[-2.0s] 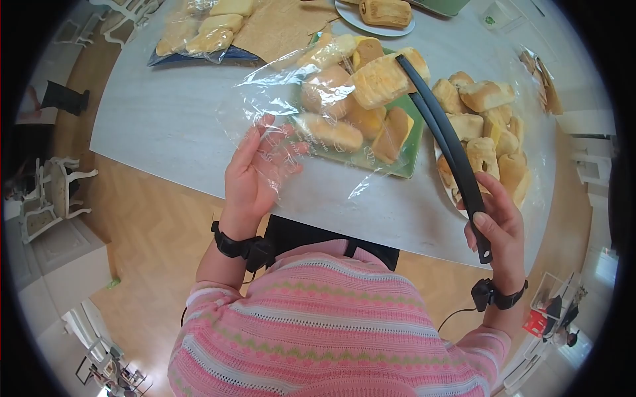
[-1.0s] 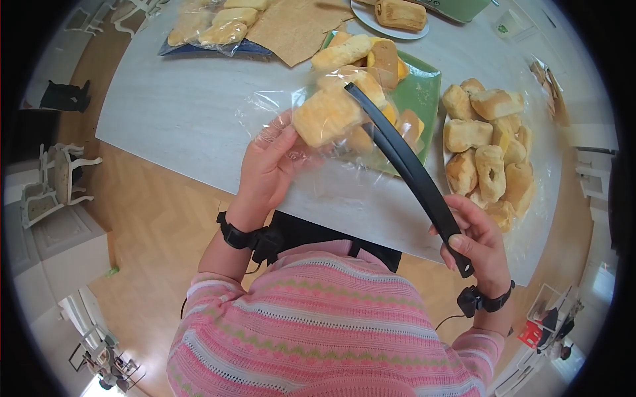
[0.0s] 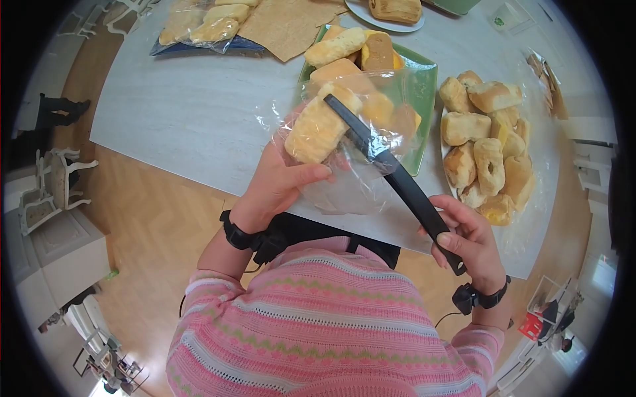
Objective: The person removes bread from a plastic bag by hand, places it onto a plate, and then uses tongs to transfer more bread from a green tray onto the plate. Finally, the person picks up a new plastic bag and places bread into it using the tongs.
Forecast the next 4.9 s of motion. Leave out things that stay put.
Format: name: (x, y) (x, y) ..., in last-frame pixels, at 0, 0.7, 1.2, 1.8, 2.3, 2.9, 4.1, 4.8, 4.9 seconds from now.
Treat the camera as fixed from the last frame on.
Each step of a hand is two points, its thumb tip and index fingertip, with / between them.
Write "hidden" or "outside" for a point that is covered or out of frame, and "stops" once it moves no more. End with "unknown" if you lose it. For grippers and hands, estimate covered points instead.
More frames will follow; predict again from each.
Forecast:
black tongs: (397, 179) (392, 192) (397, 204) (397, 209) (405, 204) (401, 202) (407, 183) (447, 212) (444, 206)
clear plastic bag: (338, 144) (329, 149) (332, 148) (353, 163) (355, 158) (357, 154) (304, 136) (296, 152) (299, 151)
pale ridged bread: (321, 125) (308, 121) (308, 133) (331, 147) (321, 129) (330, 129) (266, 114) (237, 129) (242, 129)
left hand: (326, 167)/(318, 103) (311, 156)/(309, 104) (310, 160)/(297, 105) (308, 150)/(324, 113) (297, 143)/(321, 118) (294, 133)/(331, 122) (242, 131)/(281, 114) (214, 142)/(238, 122) (219, 142)/(246, 122)
right hand: (440, 239)/(430, 201) (454, 252)/(446, 206) (462, 258)/(452, 216) (455, 256)/(445, 214) (473, 255)/(465, 213) (466, 253)/(457, 209) (477, 259)/(473, 209) (470, 262)/(468, 236) (468, 256)/(464, 231)

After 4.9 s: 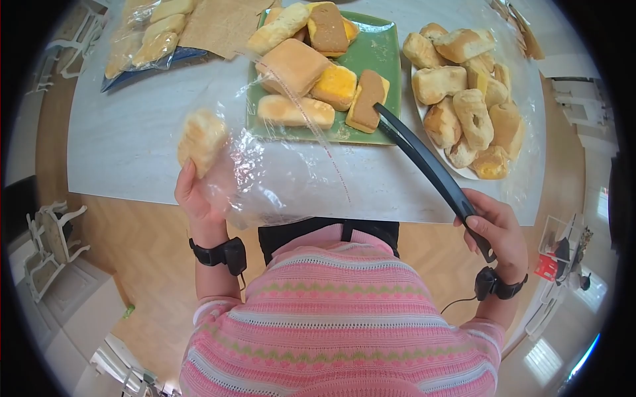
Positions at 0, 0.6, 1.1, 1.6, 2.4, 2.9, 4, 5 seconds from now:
black tongs: (433, 171) (424, 161) (425, 159) (424, 154) (399, 153) (389, 183) (417, 116) (398, 123)
clear plastic bag: (266, 147) (271, 149) (275, 152) (277, 151) (276, 142) (289, 139) (245, 134) (243, 135)
pale ridged bread: (202, 141) (211, 137) (218, 139) (221, 137) (238, 132) (246, 124) (190, 132) (188, 135)
brown and yellow cake slice: (368, 100) (368, 100) (366, 99) (366, 98) (321, 92) (285, 162) (225, 163) (221, 165)
left hand: (182, 161)/(205, 132) (192, 157)/(213, 129) (199, 158)/(219, 129) (202, 157)/(221, 128) (223, 155)/(241, 123) (213, 149)/(248, 115) (168, 159)/(201, 128) (168, 162)/(197, 132)
right hand: (469, 220)/(460, 193) (452, 207)/(447, 181) (454, 206)/(447, 181) (449, 192)/(444, 185) (439, 216)/(434, 194) (452, 237)/(453, 209) (458, 164)/(449, 154) (440, 165)/(430, 159)

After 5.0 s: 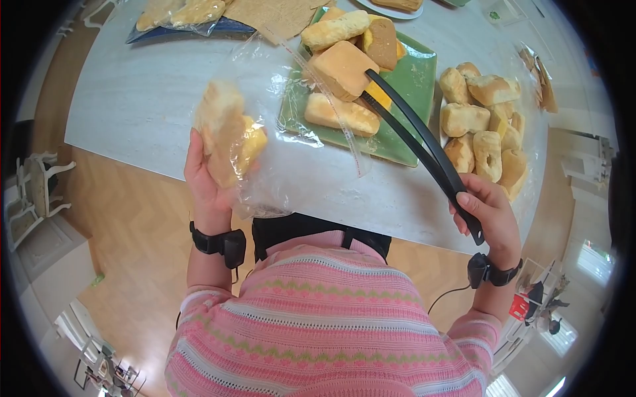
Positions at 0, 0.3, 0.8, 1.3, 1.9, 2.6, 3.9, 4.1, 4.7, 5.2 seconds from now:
black tongs: (429, 149) (432, 165) (424, 176) (419, 173) (439, 185) (422, 202) (395, 200) (420, 179) (424, 104) (417, 106)
clear plastic bag: (276, 124) (277, 126) (277, 126) (274, 126) (277, 127) (285, 144) (313, 156) (305, 143) (310, 139) (316, 137)
pale ridged bread: (219, 109) (218, 110) (219, 110) (216, 111) (221, 110) (241, 112) (273, 122) (261, 113) (256, 109) (262, 105)
brown and yellow cake slice: (237, 149) (235, 148) (236, 149) (233, 149) (239, 149) (252, 153) (280, 165) (270, 156) (265, 153) (276, 148)
oblong golden bread: (342, 115) (342, 115) (341, 116) (345, 121) (384, 138) (331, 183) (289, 214) (295, 203) (284, 197) (295, 192)
left hand: (190, 132)/(228, 109) (192, 131)/(228, 109) (193, 132)/(230, 111) (189, 134)/(222, 112) (194, 132)/(225, 111) (212, 126)/(242, 109) (243, 136)/(280, 122) (229, 132)/(267, 115) (222, 128)/(264, 112) (232, 126)/(270, 110)
right hand: (460, 195)/(449, 188) (463, 214)/(456, 198) (457, 214)/(461, 188) (456, 205)/(459, 185) (473, 226)/(471, 208) (479, 228)/(476, 205) (469, 223)/(464, 190) (487, 228)/(485, 195) (429, 157)/(448, 128) (413, 168)/(442, 139)

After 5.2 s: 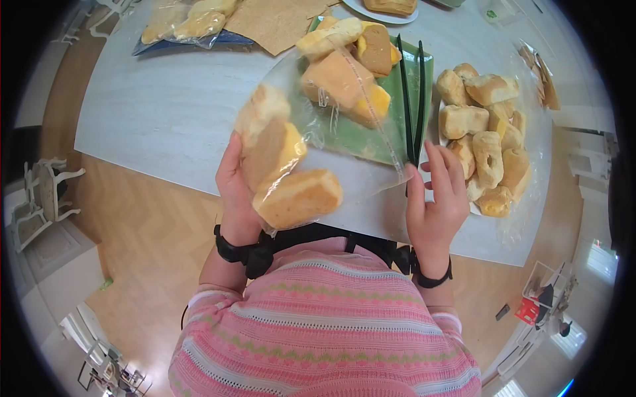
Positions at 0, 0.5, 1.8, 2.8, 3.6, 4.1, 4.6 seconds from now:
clear plastic bag: (313, 144) (338, 134) (330, 177) (331, 187) (304, 197) (301, 200) (228, 102)
pale ridged bread: (261, 114) (288, 117) (297, 196) (297, 196) (291, 206) (268, 201) (169, 118)
brown and yellow cake slice: (275, 155) (315, 159) (336, 201) (335, 201) (319, 205) (305, 209) (212, 113)
oblong golden bread: (298, 198) (343, 197) (372, 210) (372, 208) (354, 214) (339, 220) (259, 102)
left hand: (233, 135)/(269, 119) (267, 142)/(292, 120) (255, 165)/(284, 161) (253, 159)/(256, 160) (280, 182)/(256, 197) (259, 168)/(251, 156) (146, 80)/(162, 74)
right hand: (409, 171)/(436, 141) (395, 179)/(388, 164) (396, 189)/(400, 179) (415, 201)/(407, 201) (336, 203)/(339, 184) (355, 198)/(365, 198) (404, 175)/(406, 173)

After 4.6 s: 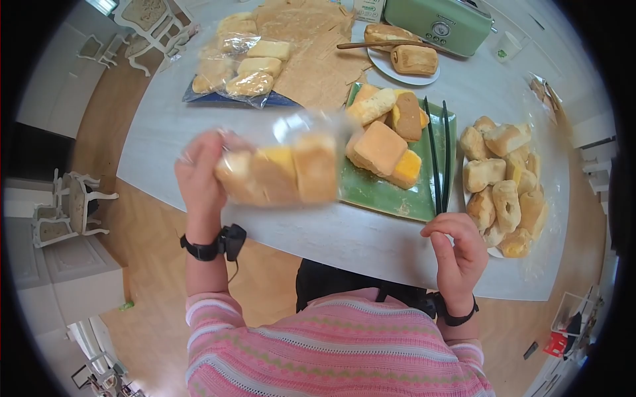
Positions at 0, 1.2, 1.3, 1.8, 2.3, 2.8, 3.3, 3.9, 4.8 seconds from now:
clear plastic bag: (283, 164) (214, 60) stops
clear printed plastic bag: hidden (545, 225) (545, 225) (545, 225) (550, 231) (581, 264) (418, 212) (359, 233) (377, 295)
left hand: (215, 138)/(229, 135) (206, 49)/(193, 41) (216, 63)/(204, 48) (289, 191)/(287, 156) (361, 234)/(372, 214) (412, 270)/(419, 239) (385, 257)/(395, 231) (337, 269)/(350, 269) (333, 275)/(336, 271)
right hand: (433, 232)/(435, 231) (435, 264)/(434, 265) (441, 263)/(438, 261) (546, 268)/(543, 260) (534, 258)/(537, 255) (549, 291)/(554, 288) (412, 307)/(413, 302) (418, 272)/(434, 245) (432, 280)/(433, 286)

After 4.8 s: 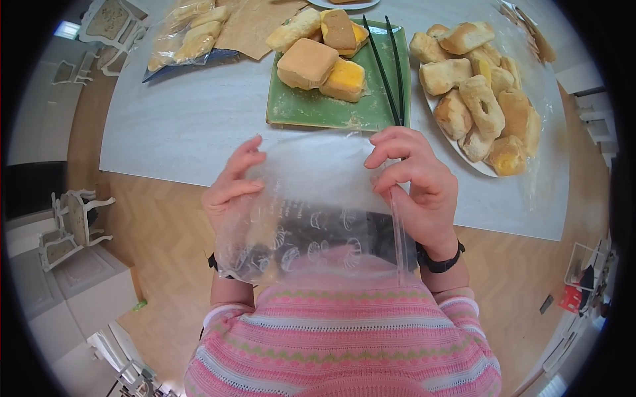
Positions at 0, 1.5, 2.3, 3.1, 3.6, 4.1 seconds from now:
clear printed plastic bag: (313, 208) (315, 151) (314, 170) (303, 140) (285, 132) (276, 130)
left hand: (262, 192)/(263, 185) (265, 169)/(257, 138) (303, 184)/(265, 114) (245, 140)/(266, 135) (223, 140)/(240, 130) (216, 141)/(232, 131)
right hand: (384, 182)/(382, 185) (357, 173)/(349, 159) (347, 169)/(339, 167) (339, 150)/(327, 133) (386, 97)/(393, 76) (393, 96)/(399, 87)

